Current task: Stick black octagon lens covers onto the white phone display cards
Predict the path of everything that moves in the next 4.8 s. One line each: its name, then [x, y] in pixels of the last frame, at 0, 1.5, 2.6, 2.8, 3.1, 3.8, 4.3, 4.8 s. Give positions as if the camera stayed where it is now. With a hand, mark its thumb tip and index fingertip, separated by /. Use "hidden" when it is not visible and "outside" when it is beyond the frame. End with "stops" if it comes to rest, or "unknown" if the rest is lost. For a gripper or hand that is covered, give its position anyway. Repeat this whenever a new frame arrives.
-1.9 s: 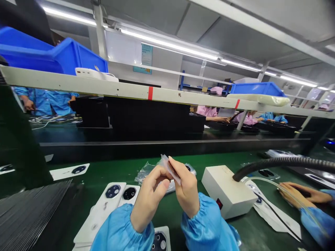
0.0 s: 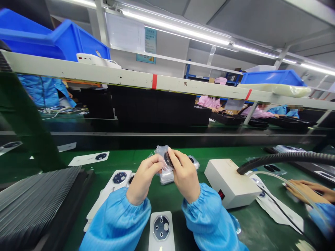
clear sheet of black octagon lens covers: [165, 158] [170, 179] [167, 180] [170, 182] [169, 182] [173, 198] [174, 201] [174, 210]
white phone display card: [162, 234] [162, 234] [162, 234] outside outside outside stops
left hand: [165, 162]/[165, 168] [164, 161]/[165, 159] [155, 212]/[158, 202] outside/[179, 222] outside/[163, 229] [60, 226]/[60, 213] [159, 222]/[163, 211] [160, 186]/[161, 181]
right hand: [178, 163]/[168, 148] [185, 153]/[183, 155] [175, 165]/[174, 155] [174, 179]/[170, 172] [165, 208]/[160, 197] [170, 216]/[165, 206] [167, 227]/[164, 204] [169, 234]/[166, 212]

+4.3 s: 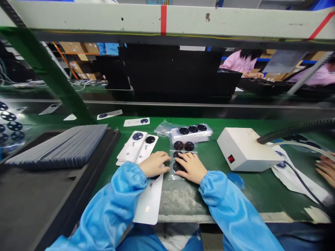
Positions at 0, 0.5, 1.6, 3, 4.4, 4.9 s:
clear sheet of black octagon lens covers: [183, 158] [183, 164] [189, 160] [185, 190] [186, 182] [186, 186]
left hand: [169, 169]/[173, 162] [171, 146]/[172, 142] [170, 163]/[174, 157] [202, 243]/[205, 247] [198, 203]/[199, 208] [185, 227]/[187, 222]
right hand: [176, 174]/[174, 159] [177, 177]/[176, 164] [182, 175]/[179, 168] [206, 243]/[202, 238] [209, 230]/[208, 230] [195, 210]/[193, 209]

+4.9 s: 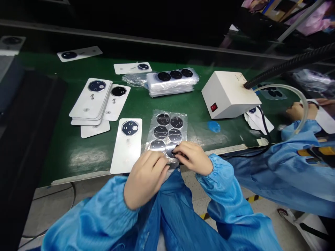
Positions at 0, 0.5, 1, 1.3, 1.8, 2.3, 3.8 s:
clear sheet of black octagon lens covers: [167, 136] [165, 133] [165, 133] [170, 132] [170, 129] [171, 127] [166, 136]
clear protective plastic film: [170, 150] [162, 148] [162, 142] [166, 138] [159, 139] [159, 137] [172, 101]
left hand: [167, 168]/[169, 164] [161, 171]/[168, 161] [162, 173]/[169, 161] [171, 171]/[176, 157] [173, 171]/[178, 157] [161, 169]/[161, 153] [157, 174]/[162, 160]
right hand: [176, 154]/[175, 154] [169, 153]/[171, 154] [168, 139]/[171, 140] [174, 133]/[177, 134] [161, 145]/[165, 142] [162, 140]/[166, 139] [184, 96]/[183, 93]

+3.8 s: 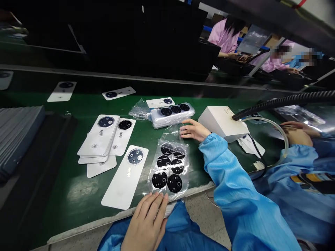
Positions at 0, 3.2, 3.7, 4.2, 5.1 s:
white phone display card: [160, 102] [173, 103] [178, 95] [154, 107] [117, 126]
white phone display card: [119, 93] [142, 95] [127, 108] [101, 130] hidden
stack of white phone display cards: [99, 137] [99, 137] [99, 137] [99, 137] [101, 155]
left hand: [165, 214]/[170, 197] [139, 98]/[136, 93] unknown
right hand: [184, 127]/[183, 124] [176, 102]/[181, 99] [186, 78]/[189, 79] [169, 93]/[169, 88] [121, 115]/[118, 109]

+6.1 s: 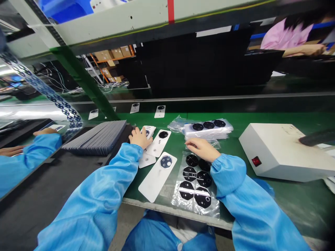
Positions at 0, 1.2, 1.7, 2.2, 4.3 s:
stack of white phone display cards: [147, 136] [140, 140] [140, 140] [146, 133] [128, 137]
left hand: [152, 138]/[146, 129] [161, 154]/[161, 147] [159, 150]/[159, 144] [150, 137]/[139, 128] [144, 138]/[112, 128]
right hand: [189, 146]/[185, 146] [174, 177]/[170, 172] unknown

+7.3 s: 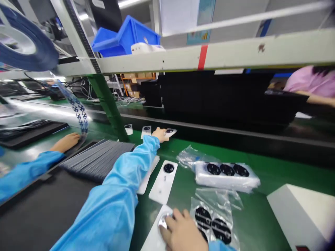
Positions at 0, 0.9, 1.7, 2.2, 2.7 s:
white phone display card: [157, 231] [157, 231] [164, 243] [168, 247] [196, 230]
stack of white phone display cards: [149, 173] [145, 170] [135, 178] stops
left hand: [167, 138]/[166, 133] [147, 183]/[141, 171] outside/[156, 240] outside/[149, 218] [204, 223]/[202, 161]
right hand: [165, 236]/[160, 233] outside/[159, 233] [175, 231]/[176, 218] [170, 215]/[177, 216] [221, 214]/[210, 202]

